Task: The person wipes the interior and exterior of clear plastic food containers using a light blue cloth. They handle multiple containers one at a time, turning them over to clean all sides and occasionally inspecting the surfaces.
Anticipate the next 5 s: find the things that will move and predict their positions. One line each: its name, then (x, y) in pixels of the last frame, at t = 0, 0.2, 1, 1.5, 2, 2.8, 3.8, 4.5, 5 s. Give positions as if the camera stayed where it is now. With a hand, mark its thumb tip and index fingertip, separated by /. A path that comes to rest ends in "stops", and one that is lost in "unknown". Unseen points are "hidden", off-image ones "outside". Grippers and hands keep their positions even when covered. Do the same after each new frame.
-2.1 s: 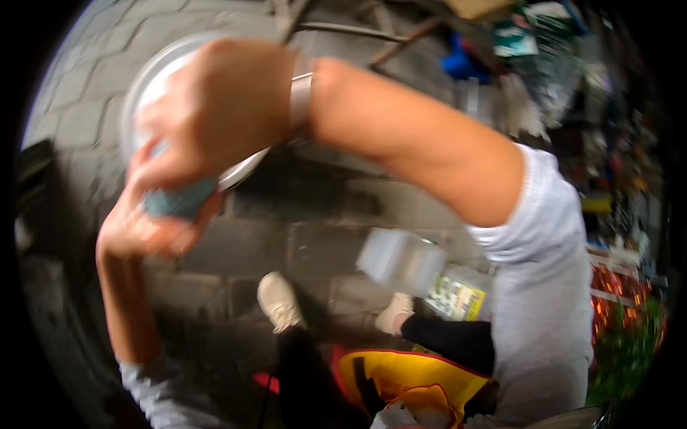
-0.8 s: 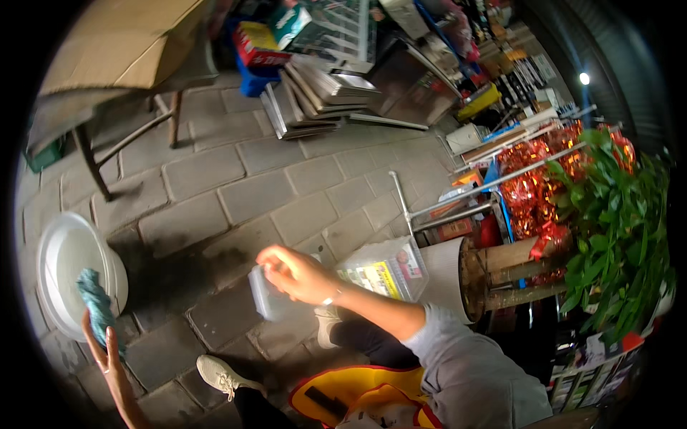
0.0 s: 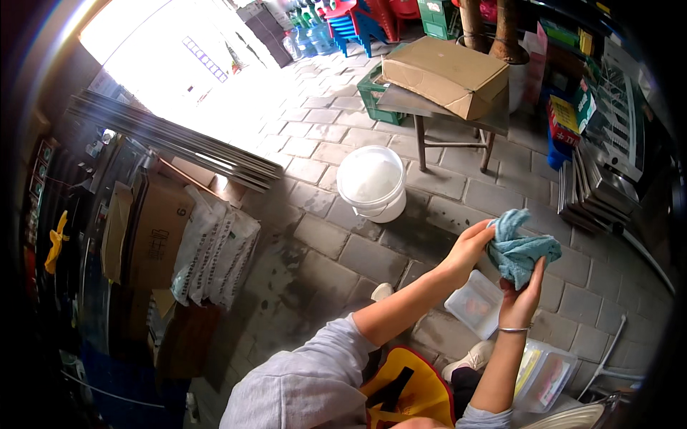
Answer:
light blue cloth: (521, 251) (525, 244) (471, 255) (511, 289) (484, 250) (501, 250) (437, 208) (450, 212) (433, 218)
clear plastic container with yellow label: (476, 304) (476, 304) (476, 304) (476, 304) (476, 304) (476, 304) (482, 305) (505, 305) (494, 311)
left hand: (494, 226)/(504, 222) (492, 225)/(499, 212) (452, 207)/(469, 209) (496, 282)/(495, 295) (459, 213)/(477, 219) (466, 231)/(462, 206) (421, 207)/(436, 194) (440, 180)/(466, 176) (426, 185)/(447, 183)
right hand: (545, 258)/(528, 251) (536, 262)/(524, 268) (442, 305)/(444, 294) (540, 257)/(527, 235) (498, 258)/(487, 242) (548, 247)/(534, 257) (505, 306)/(513, 311) (520, 319)/(522, 320) (508, 322)/(509, 320)

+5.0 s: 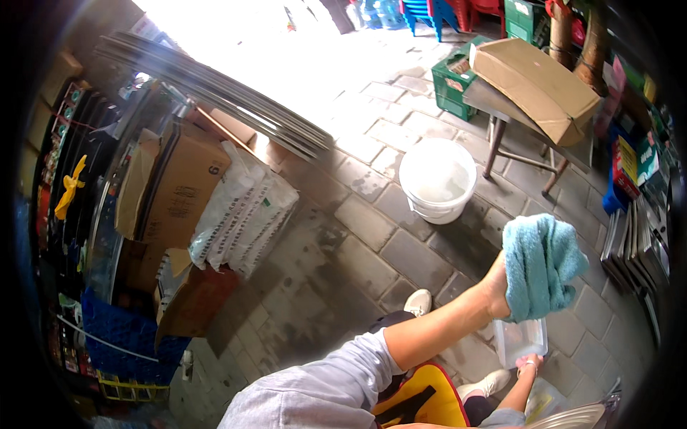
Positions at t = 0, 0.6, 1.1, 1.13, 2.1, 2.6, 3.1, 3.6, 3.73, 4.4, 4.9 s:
light blue cloth: (540, 266) (530, 251) (536, 260) (536, 260) (543, 276) (541, 277) (530, 264) (556, 273) (554, 273) (569, 300) (534, 272)
clear plastic container with yellow label: (521, 340) (593, 302) (610, 282) (613, 286) (615, 291) (614, 289) (600, 272) (600, 282) (605, 276) (611, 287) (612, 303)
left hand: (540, 225)/(565, 234) (497, 215)/(532, 208) (519, 226)/(546, 226) (520, 226)/(547, 226) (537, 233)/(568, 236) (541, 239)/(564, 244) (532, 239)/(540, 233) (542, 297)/(559, 281) (538, 304)/(555, 290) (544, 339)/(563, 334) (529, 239)/(530, 222)
right hand: (530, 355)/(531, 353) (585, 344)/(585, 350) (594, 329)/(593, 329) (598, 330)/(596, 333) (593, 338)/(604, 344) (595, 334)/(607, 337) (572, 323)/(608, 311) (587, 316)/(596, 303) (592, 311)/(595, 297) (584, 313)/(602, 314) (606, 340)/(621, 329)

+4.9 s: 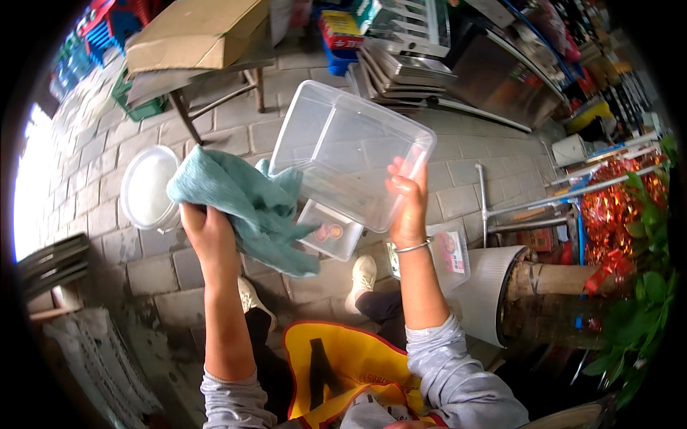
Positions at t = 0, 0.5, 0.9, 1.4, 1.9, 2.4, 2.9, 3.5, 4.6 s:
light blue cloth: (247, 206) (245, 224) (287, 231) (279, 255) (266, 197) (279, 219) (254, 223) (266, 227) (255, 224)
clear plastic container with yellow label: (352, 153) (289, 201) (298, 205) (355, 166) (270, 193) (291, 186) (297, 174) (280, 177) (280, 209)
left hand: (211, 189)/(203, 173) (299, 200)/(280, 184) (361, 222)/(357, 210) (283, 204)/(279, 201) (309, 214)/(305, 199) (319, 207)/(306, 194) (320, 213)/(316, 195) (337, 224)/(336, 205) (318, 197)/(315, 176)
right hand: (397, 178)/(414, 151) (344, 236)/(363, 151) (356, 237)/(366, 155) (400, 193)/(431, 133) (312, 239)/(330, 159) (301, 239)/(320, 172) (321, 230)/(346, 163) (326, 221)/(343, 156) (338, 220)/(346, 145)

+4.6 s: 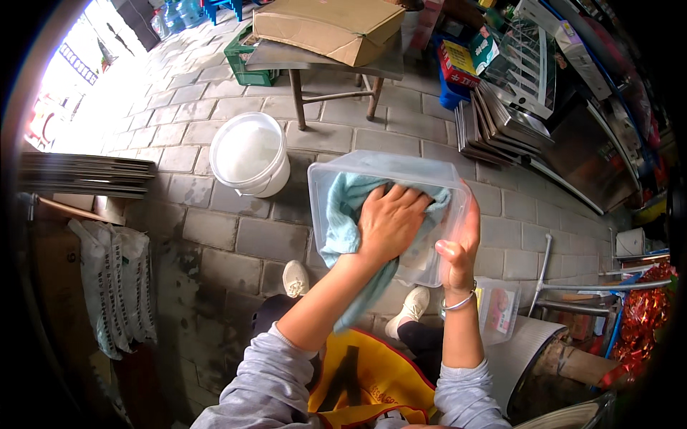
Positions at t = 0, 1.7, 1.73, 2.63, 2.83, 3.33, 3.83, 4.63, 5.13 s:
light blue cloth: (352, 220) (364, 158) (360, 166) (388, 191) (373, 196) (388, 197) (388, 203) (422, 204) (337, 242)
clear plastic container with yellow label: (389, 214) (404, 229) (406, 219) (391, 239) (410, 231) (429, 171) (443, 170) (428, 203) (443, 202)
left hand: (420, 216)/(424, 197) (334, 153)/(341, 133) (323, 151)/(328, 129) (374, 198)/(373, 184) (343, 197)/(343, 189) (362, 198)/(352, 199) (360, 190)/(346, 184) (408, 230)/(414, 214) (381, 248)/(375, 249)
right hand: (441, 243)/(463, 179) (422, 224)/(434, 190) (430, 221)/(437, 188) (424, 234)/(434, 179) (454, 231)/(462, 178) (442, 223)/(484, 170) (464, 206)/(495, 167) (451, 231)/(481, 176) (456, 234)/(485, 185)

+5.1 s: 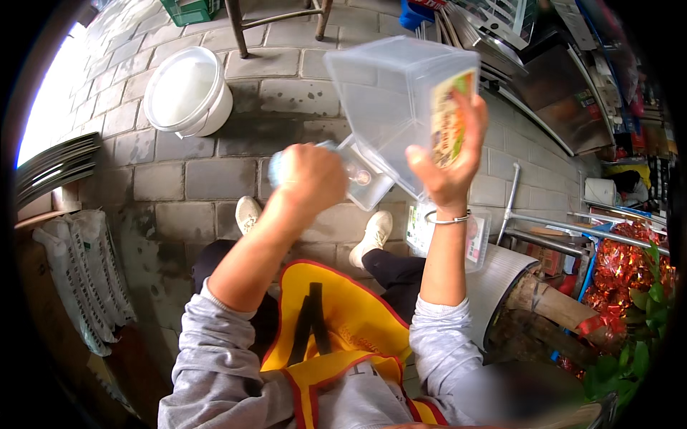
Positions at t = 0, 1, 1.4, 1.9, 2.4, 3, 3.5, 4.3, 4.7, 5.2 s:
light blue cloth: (281, 168) (360, 117) (392, 175) (346, 256) (392, 150) (349, 94) (240, 100) (337, 144) (340, 160) (364, 261)
clear plastic container with yellow label: (403, 113) (378, 126) (383, 123) (437, 117) (380, 101) (383, 193) (389, 117) (365, 113) (375, 119) (406, 95)
left hand: (333, 170)/(325, 173) (386, 151)/(389, 116) (398, 204)/(392, 204) (367, 225)/(358, 234) (377, 122)/(390, 97) (310, 84)/(335, 65) (168, 86)/(194, 49) (377, 172)/(389, 150) (389, 192)/(396, 188) (360, 259)/(366, 259)
right hand: (420, 151)/(456, 95) (421, 169)/(423, 89) (424, 152)/(436, 96) (470, 152)/(494, 95) (435, 154)/(425, 99) (410, 143)/(413, 119) (430, 135)/(436, 103) (385, 148)/(417, 97) (402, 141)/(430, 100) (434, 118)/(458, 101)

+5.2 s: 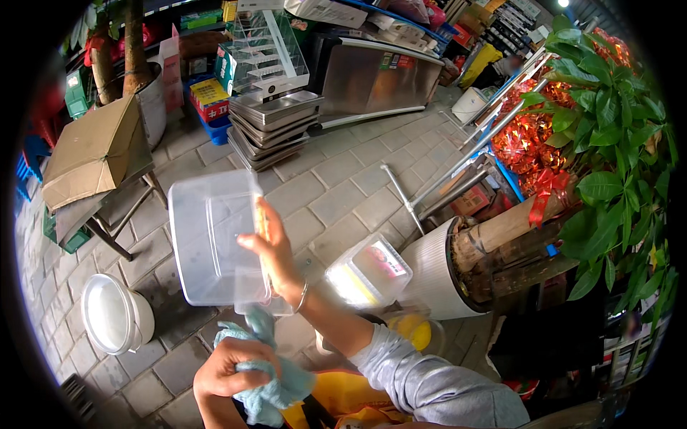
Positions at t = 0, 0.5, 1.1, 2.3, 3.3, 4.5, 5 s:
light blue cloth: (266, 370) (240, 341) (244, 339) (245, 339) (245, 338) stops
clear plastic container with yellow label: (218, 237) (224, 225) (210, 245) (211, 246) (211, 245) (220, 241) (217, 242)
left hand: (260, 371)/(269, 366) (215, 297)/(227, 331) (219, 297)/(227, 296) (222, 302)/(230, 309) (222, 301)/(230, 308) (229, 296)/(234, 296) (224, 294)/(231, 298)
right hand: (242, 238)/(257, 201) (256, 224)/(265, 205) (249, 245)/(253, 211) (249, 242)/(248, 214) (249, 243)/(248, 214) (258, 239)/(259, 212) (254, 239)/(255, 213)

